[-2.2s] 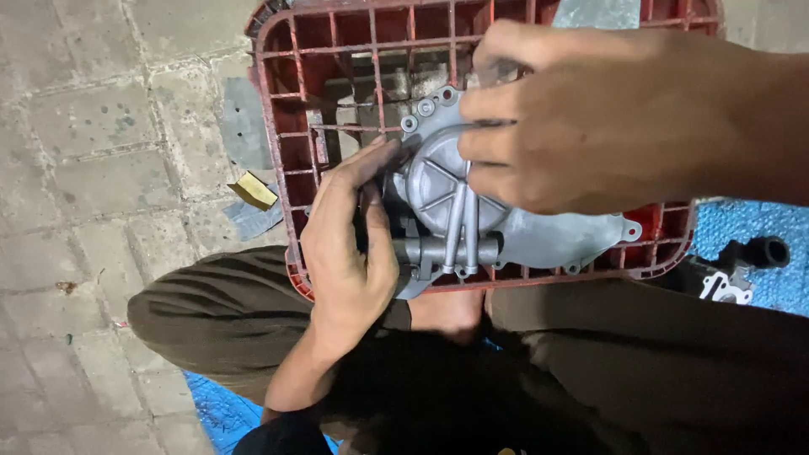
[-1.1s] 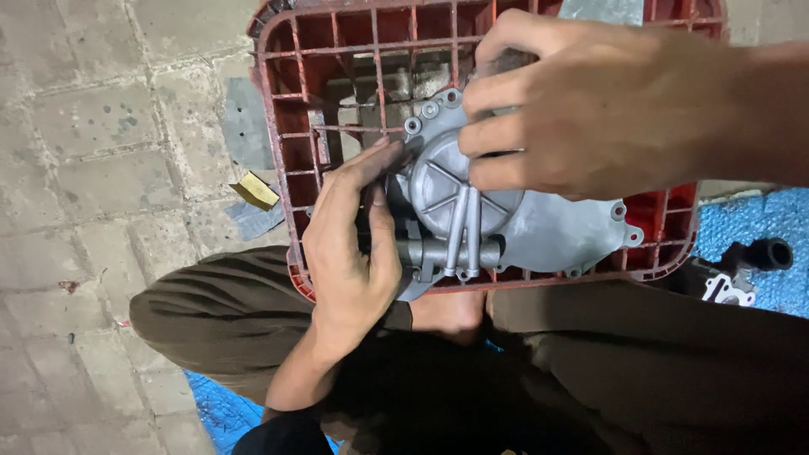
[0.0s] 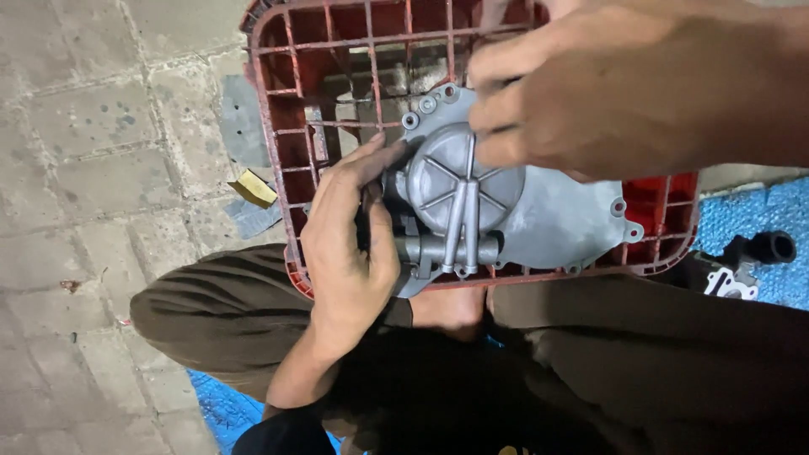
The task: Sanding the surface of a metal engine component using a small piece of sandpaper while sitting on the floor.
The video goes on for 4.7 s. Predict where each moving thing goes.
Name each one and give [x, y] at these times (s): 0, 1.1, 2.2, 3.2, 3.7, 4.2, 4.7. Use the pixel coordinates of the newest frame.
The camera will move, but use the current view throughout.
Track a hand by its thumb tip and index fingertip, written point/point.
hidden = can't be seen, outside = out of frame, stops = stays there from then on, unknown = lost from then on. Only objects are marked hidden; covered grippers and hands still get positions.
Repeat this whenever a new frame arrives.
small gray sandpaper piece: hidden hidden hidden hidden hidden [533, 70] [549, 90]
left hand: [378, 216]/[394, 150] [375, 218]/[390, 159] [377, 213]/[393, 157] [379, 213]/[394, 165] [382, 213]/[399, 170] [381, 218]/[399, 170] [383, 219]/[398, 160]
right hand: [575, 124]/[564, 132] [547, 131]/[509, 133] [500, 154]/[499, 161] [493, 152]/[489, 159] [498, 152]/[488, 158] [551, 77]/outside [508, 164]/[504, 156]

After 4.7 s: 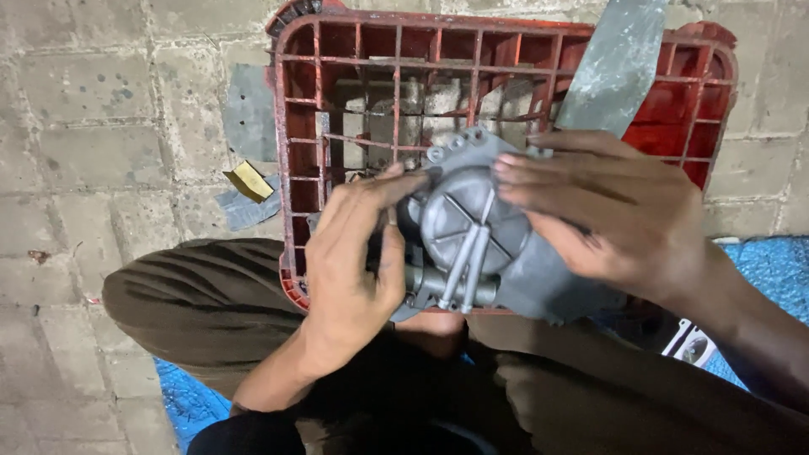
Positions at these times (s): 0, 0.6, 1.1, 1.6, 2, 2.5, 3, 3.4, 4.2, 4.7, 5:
gray metal engine cover: [493, 234] [486, 242] [471, 245] [471, 229] [474, 213] [466, 197] [469, 205] [467, 211] [450, 182] [438, 195] [440, 193]
small gray sandpaper piece: [568, 138] [583, 164] [491, 148] [520, 125] [546, 92] [542, 98] [504, 105] [475, 111] [392, 15] [535, 4] [623, 168]
left hand: [393, 237]/[417, 183] [390, 239]/[419, 186] [401, 252]/[361, 187] [405, 310]/[359, 177] [380, 284]/[372, 133] [354, 259]/[379, 112] [349, 207]/[311, 135] [293, 164]/[300, 119] [296, 175]/[272, 124] [386, 209]/[347, 152] [440, 245]/[370, 139]
right hand: [517, 198]/[516, 191] [604, 174]/[586, 136] [505, 186]/[477, 149] [532, 146]/[503, 102] [556, 112]/[541, 70] [551, 116]/[543, 97] [481, 198]/[443, 139] [483, 260]/[369, 166] [428, 217]/[448, 40] [531, 79]/[512, 47] [627, 169]/[646, 123]

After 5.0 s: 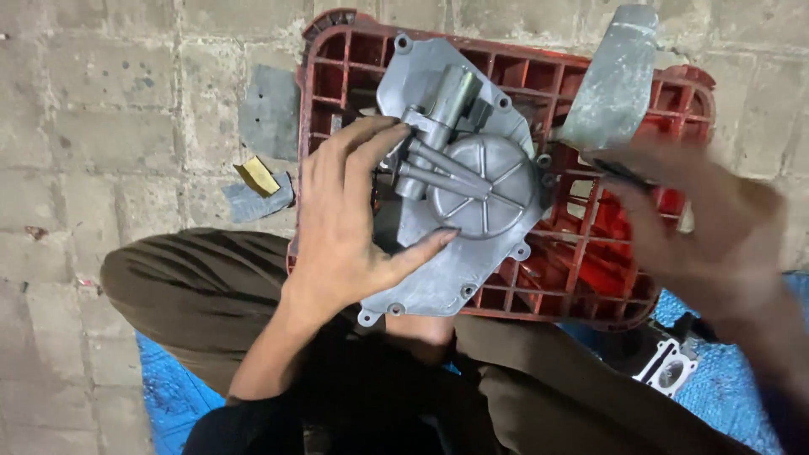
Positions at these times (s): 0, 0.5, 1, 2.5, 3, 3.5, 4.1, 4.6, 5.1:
small gray sandpaper piece: [619, 172] [559, 174] [560, 165] [543, 181] [532, 178] [539, 170] [532, 173] [530, 179] [526, 179]
left hand: [453, 231]/[398, 127] [469, 236]/[409, 121] stops
right hand: [623, 174]/[641, 130] [542, 177]/[537, 174] [541, 164]/[540, 166] [538, 171]/[530, 174] [534, 180]/[517, 183] [531, 172]/[524, 175] [534, 174]/[518, 179] [527, 180]/[521, 180] [530, 182]/[514, 183]

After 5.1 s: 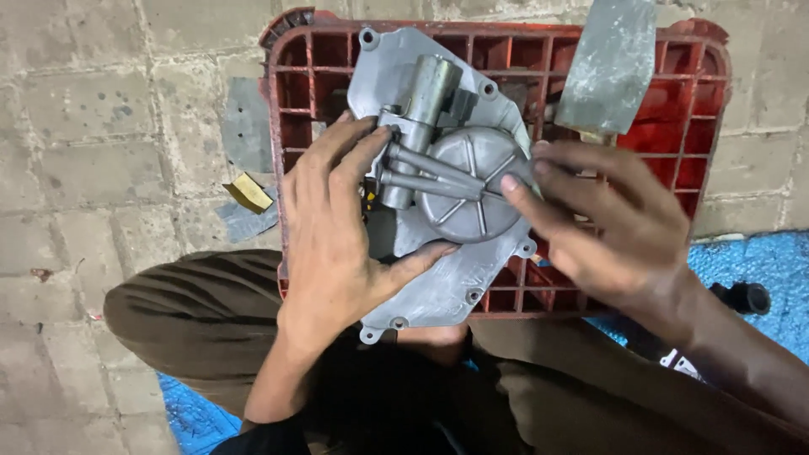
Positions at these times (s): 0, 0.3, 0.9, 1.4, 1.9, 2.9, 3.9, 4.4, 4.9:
gray metal engine cover: [444, 182] [444, 182] [445, 181] [446, 178] [446, 180] [454, 185] stops
small gray sandpaper piece: [523, 173] [540, 155] [523, 180] [553, 199] [512, 190] [533, 200] [570, 210] [557, 205] [548, 195]
right hand: [529, 176]/[510, 179] [532, 155]/[517, 163] [523, 190]/[507, 184] [548, 204]/[515, 190] [556, 211]/[521, 189] [568, 213]/[546, 204] [556, 211]/[542, 202] [532, 202]/[529, 190] [527, 194]/[522, 189]

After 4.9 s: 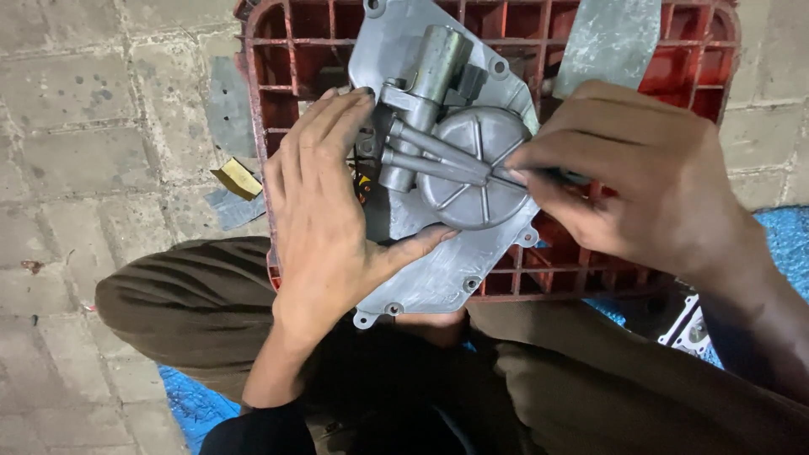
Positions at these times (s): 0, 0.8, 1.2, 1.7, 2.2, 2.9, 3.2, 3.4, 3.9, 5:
small gray sandpaper piece: [550, 174] [604, 133] [580, 142] [550, 153] [539, 171] [534, 159] [533, 191] [525, 205] [523, 198] [478, 242]
right hand: [527, 174]/[522, 168] [585, 134]/[588, 134] [580, 146]/[563, 150] [542, 161]/[548, 165] [525, 159]/[539, 159] [541, 157]/[538, 159] [544, 200]/[547, 196] [536, 203]/[543, 210] [527, 205]/[536, 206] [494, 243]/[483, 244]

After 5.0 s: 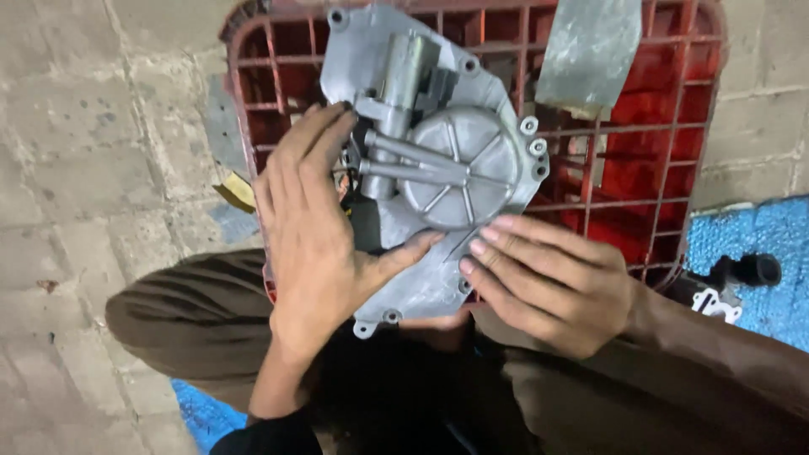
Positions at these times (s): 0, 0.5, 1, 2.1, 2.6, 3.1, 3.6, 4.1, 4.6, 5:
gray metal engine cover: [430, 167] [429, 169] [433, 166] [434, 165] [428, 166] [436, 169] [443, 168] stops
small gray sandpaper piece: [466, 246] [469, 247] [580, 155] [544, 73] [496, 125] [502, 148] [563, 50] [551, 55] [512, 101] [508, 97]
left hand: [453, 228]/[343, 115] [452, 228]/[345, 119] [452, 228]/[347, 116] [455, 232]/[345, 110] [456, 230]/[344, 108] [466, 235]/[343, 104] [461, 241]/[353, 107] stops
right hand: [482, 246]/[471, 248] [474, 284]/[457, 278] [591, 168]/[608, 136] [544, 72]/[547, 72] [513, 137]/[475, 128] [551, 165]/[505, 149] [554, 68]/[530, 30] [537, 86]/[486, 70] [500, 116]/[501, 121] [498, 116]/[501, 119]

